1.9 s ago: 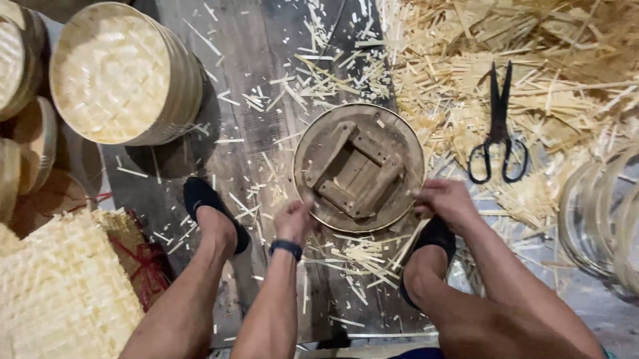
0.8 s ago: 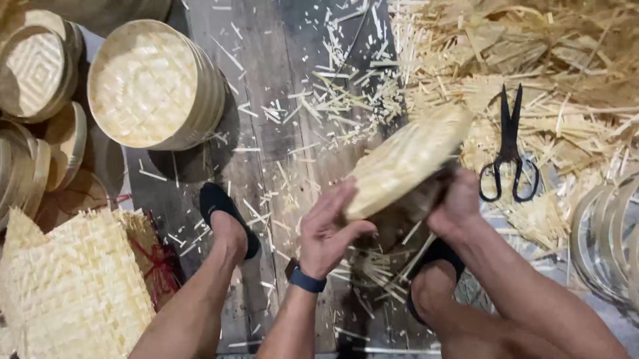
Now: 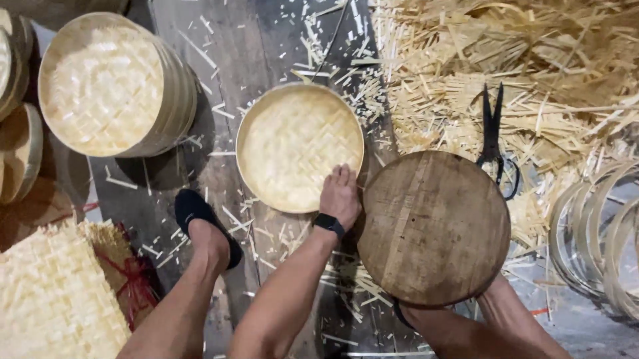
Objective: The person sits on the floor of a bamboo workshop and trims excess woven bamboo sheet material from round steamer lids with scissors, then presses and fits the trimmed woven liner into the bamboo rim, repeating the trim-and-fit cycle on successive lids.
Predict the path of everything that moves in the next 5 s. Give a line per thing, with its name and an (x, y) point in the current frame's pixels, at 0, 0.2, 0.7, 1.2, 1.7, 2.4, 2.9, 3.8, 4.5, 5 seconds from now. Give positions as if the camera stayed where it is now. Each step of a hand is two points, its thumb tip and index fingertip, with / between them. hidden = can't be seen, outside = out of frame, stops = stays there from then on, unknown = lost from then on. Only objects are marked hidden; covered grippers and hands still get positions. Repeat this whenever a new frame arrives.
round wooden mold: (433, 228) (399, 210) (344, 198) (348, 195) (328, 179) stops
round woven bamboo lid: (300, 148) (300, 113) (91, 96) (101, 101) (110, 105) stops
woven bamboo sheet: (55, 299) (55, 299) (55, 299) (55, 299) (0, 337) (308, 171) (329, 195) (331, 191) (328, 184) (327, 187)
left hand: (355, 194)/(350, 172) (301, 181)/(309, 167) (147, 149)/(146, 133) (151, 152)/(131, 134) (130, 266)/(106, 228) (282, 276)/(304, 250) (272, 214)/(268, 214) (272, 214)/(264, 209) (273, 203)/(257, 196) (276, 188)/(222, 175)
right hand: (451, 211)/(430, 202) (427, 212)/(408, 204) (416, 217)/(391, 219) (403, 216)/(391, 224) (369, 237)/(364, 250) (446, 168)/(392, 186) (392, 202)/(407, 190) (330, 234)/(327, 199) outside outside

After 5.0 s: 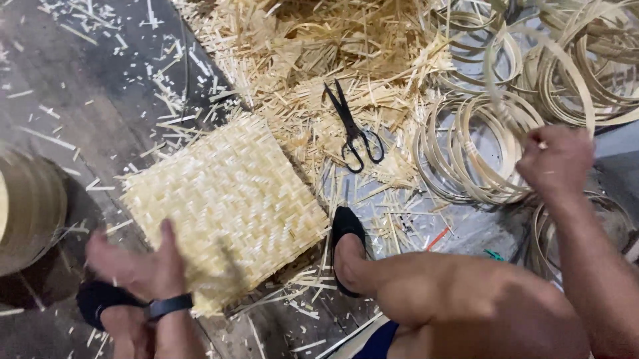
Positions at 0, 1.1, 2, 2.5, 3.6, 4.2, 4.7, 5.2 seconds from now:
bamboo rim hoop: (539, 90) (207, 200) (230, 205) (238, 204) (233, 204) (234, 211) stops
left hand: (166, 221)/(98, 229) (105, 247)/(123, 258) (181, 245)/(170, 243) (186, 241)/(178, 241) (190, 162)/(180, 161) (195, 161)/(201, 171) (194, 166)/(195, 173) (156, 205)/(172, 220)
right hand: (528, 147)/(530, 142) (256, 126)/(244, 119) (277, 168)/(280, 163) (282, 169)/(286, 163) (224, 188)/(216, 176) (221, 134)/(233, 139) (213, 140)/(234, 139) (156, 185)/(195, 181)

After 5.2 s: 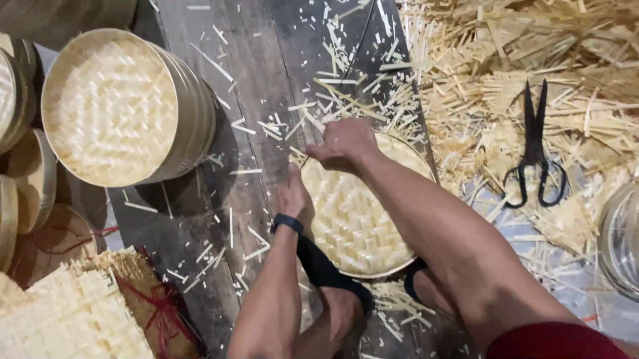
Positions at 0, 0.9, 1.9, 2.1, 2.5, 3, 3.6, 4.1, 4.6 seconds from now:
round wooden mold: hidden (358, 220) (375, 216) (373, 216) (369, 215) (369, 216) (376, 216) (372, 213) (372, 219)
woven bamboo sheet: (359, 209) (352, 198) (376, 216) stops
bamboo rim hoop: (363, 205) (352, 197) (375, 216) (373, 216) (369, 215) (369, 216) (376, 216) (372, 213) (372, 219)
large black scissors: (534, 152) (534, 152) (519, 161) (522, 166) (530, 204) (450, 184) (465, 179) (464, 177) (454, 180)
left hand: (293, 165)/(296, 179) (272, 190)/(281, 186) (401, 176)/(341, 178) (414, 202)/(360, 169) (412, 217)/(383, 178) (412, 232)/(391, 184) (407, 248)/(409, 198) (393, 258)/(411, 219) (427, 232)/(379, 200)
right hand: (305, 150)/(339, 157) (422, 184)/(422, 193) (502, 186)/(535, 170) (507, 194)/(536, 185) (518, 217)/(542, 226) (457, 203)/(479, 195) (484, 195)/(500, 184) (477, 198)/(496, 185) (470, 193)/(490, 181)

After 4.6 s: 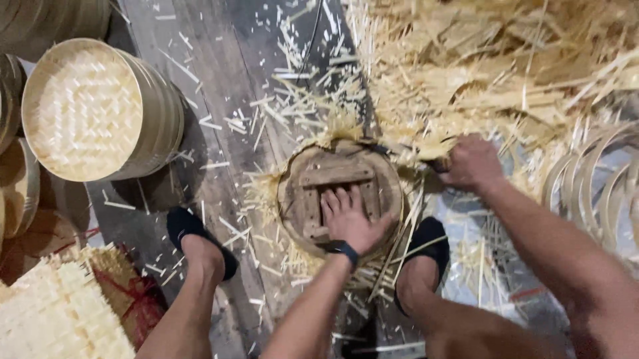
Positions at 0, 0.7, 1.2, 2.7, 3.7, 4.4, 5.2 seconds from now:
round wooden mold: (339, 199) (343, 199) (341, 202) (338, 206) (341, 206) (345, 210) (346, 218)
woven bamboo sheet: (339, 199) (341, 199) (339, 202) (338, 205) (341, 206) (344, 210) (349, 210)
bamboo rim hoop: (339, 199) (343, 199) (341, 202) (338, 206) (341, 206) (344, 210) (349, 210)
large black scissors: (419, 160) (395, 145) (396, 147) (404, 154) (411, 156) (397, 153) (469, 119)
left hand: (390, 209)/(347, 182) (369, 239)/(358, 196) (344, 236)/(358, 210) (355, 223)/(372, 204) (350, 231)/(356, 199) (345, 252)/(366, 220) (361, 148)/(356, 146)
right hand: (437, 172)/(457, 160) (426, 164)/(441, 149) (420, 164)/(437, 153) (427, 167)/(435, 148) (437, 163)/(448, 149) (417, 170)/(433, 147) (461, 154)/(478, 139)

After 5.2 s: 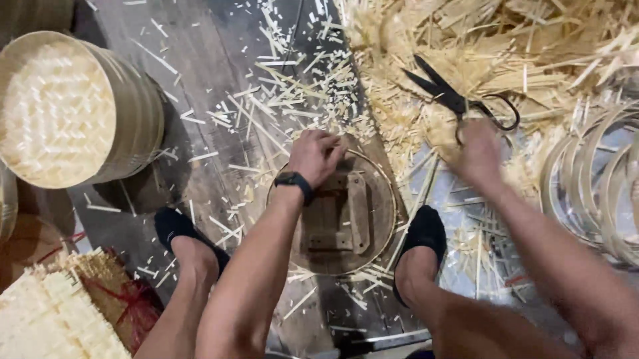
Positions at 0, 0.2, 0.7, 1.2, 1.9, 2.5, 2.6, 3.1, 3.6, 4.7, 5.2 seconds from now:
round wooden mold: (333, 211) (333, 211) (333, 211) (333, 211) (323, 194) (320, 193) (319, 194) (332, 211) (354, 214) (303, 215) (273, 195)
woven bamboo sheet: (333, 211) (337, 218) (335, 218) (324, 223) (320, 197) (319, 193) (319, 195) (316, 184) (250, 174) (250, 152) (26, 121)
bamboo rim hoop: (333, 211) (337, 218) (335, 218) (324, 223) (320, 197) (319, 193) (319, 195) (319, 188) (250, 174) (250, 152) (26, 121)
left hand: (342, 148)/(338, 145) (363, 158)/(350, 155) (344, 150)/(335, 149) (274, 187)/(269, 186) (279, 238)/(286, 243) (311, 243)/(301, 241) (279, 233)/(276, 238) (304, 232)/(279, 195) (139, 177)/(164, 213) (250, 226)/(261, 209) (104, 159)/(108, 142)
right hand: (443, 147)/(460, 131) (389, 203)/(395, 201) (390, 199)/(395, 202) (395, 164)/(395, 161) (381, 212)/(384, 208) (381, 205)/(391, 198) (377, 195)/(389, 178) (368, 163)/(336, 161) (402, 193)/(375, 193) (394, 216)/(392, 221) (393, 212)/(396, 222)

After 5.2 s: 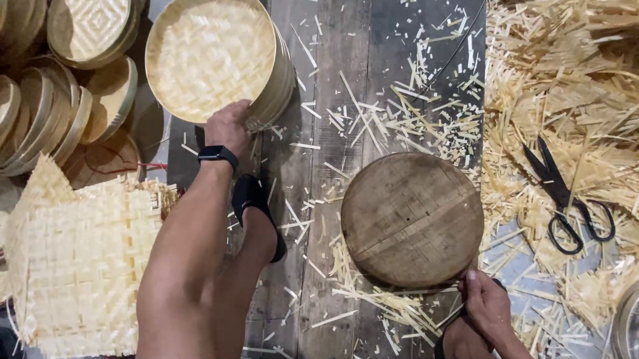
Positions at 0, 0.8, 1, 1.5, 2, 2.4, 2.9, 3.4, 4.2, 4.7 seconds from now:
round wooden mold: (411, 219) (429, 237) (429, 237) (429, 237) (429, 237) (429, 237) hidden hidden hidden hidden
woven bamboo sheet: (90, 274) (86, 259) (23, 273) (432, 232) (418, 222) (453, 226) (418, 219) (405, 213) (412, 209) (412, 209)
left hand: (239, 113)/(249, 100) (151, 244)/(127, 245) (10, 247)/(13, 244) (415, 305)/(453, 289) (348, 215)/(335, 220) (385, 246)/(384, 243) (346, 215)/(330, 211) (347, 216)/(328, 199) (346, 206)/(307, 181) (342, 204)/(302, 180)
right hand: (471, 275)/(466, 284) (473, 268)/(466, 277) (474, 272)/(468, 283) (518, 243)/(500, 236) (487, 247)/(522, 228) (422, 261)/(424, 224) (423, 258)/(424, 223) outside outside outside

